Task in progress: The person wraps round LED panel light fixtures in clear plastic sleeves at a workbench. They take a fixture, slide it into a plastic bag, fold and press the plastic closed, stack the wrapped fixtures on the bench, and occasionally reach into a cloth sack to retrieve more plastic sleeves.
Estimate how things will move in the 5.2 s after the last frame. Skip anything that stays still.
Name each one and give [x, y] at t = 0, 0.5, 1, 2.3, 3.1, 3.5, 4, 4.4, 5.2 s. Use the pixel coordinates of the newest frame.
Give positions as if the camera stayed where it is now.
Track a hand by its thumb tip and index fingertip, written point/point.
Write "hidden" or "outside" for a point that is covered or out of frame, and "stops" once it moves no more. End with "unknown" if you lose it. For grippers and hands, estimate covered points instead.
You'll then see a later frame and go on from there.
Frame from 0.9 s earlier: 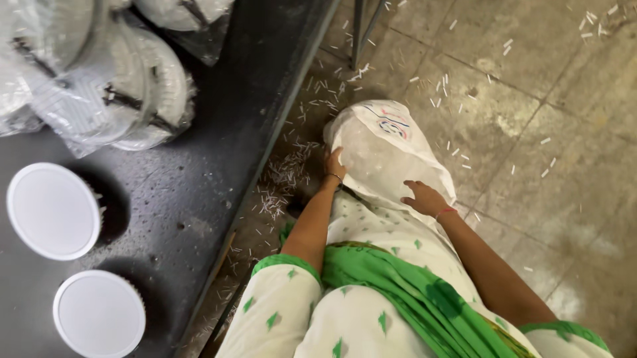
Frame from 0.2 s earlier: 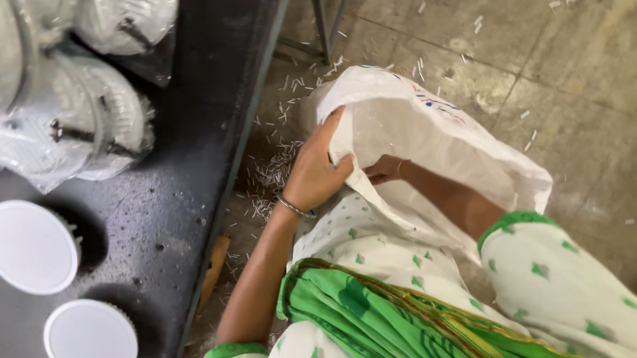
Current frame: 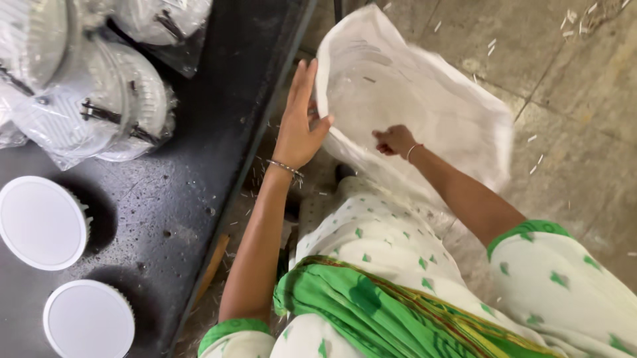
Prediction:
white cloth sack: [410, 114] outside stops
clear plastic sleeve: hidden [363, 64] [332, 46] outside outside outside outside outside outside
left hand: [329, 119]/[313, 64] [340, 130]/[317, 101] [265, 137]/[259, 143] outside outside outside outside outside [8, 350]/outside
right hand: [369, 132]/[375, 144] [401, 82]/[400, 80] [394, 60]/[398, 59] [33, 303]/[45, 295] outside [44, 352]/outside [9, 328]/[15, 299] outside [26, 320]/outside

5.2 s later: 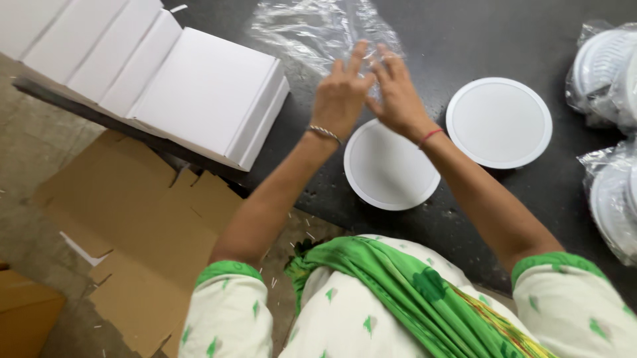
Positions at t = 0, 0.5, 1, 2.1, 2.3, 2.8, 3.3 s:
clear plastic sleeve: [323, 35] [297, 52] [327, 79] [383, 118] [370, 129] [394, 131] [391, 128]
round white LED panel light: [391, 165] [392, 162] [444, 136] [436, 166] [423, 169] [388, 135] [385, 130]
left hand: [357, 87]/[365, 74] [349, 85]/[346, 85] [356, 89]/[380, 69] [409, 180]/[444, 143] [419, 181]/[452, 142] [403, 207]/[453, 172] [386, 168]/[394, 163]
right hand: [373, 93]/[373, 59] [383, 215]/[376, 187] [508, 133]/[497, 126] [463, 209]/[456, 188] [452, 203]/[447, 185] [419, 161]/[409, 155] [415, 175]/[409, 170]

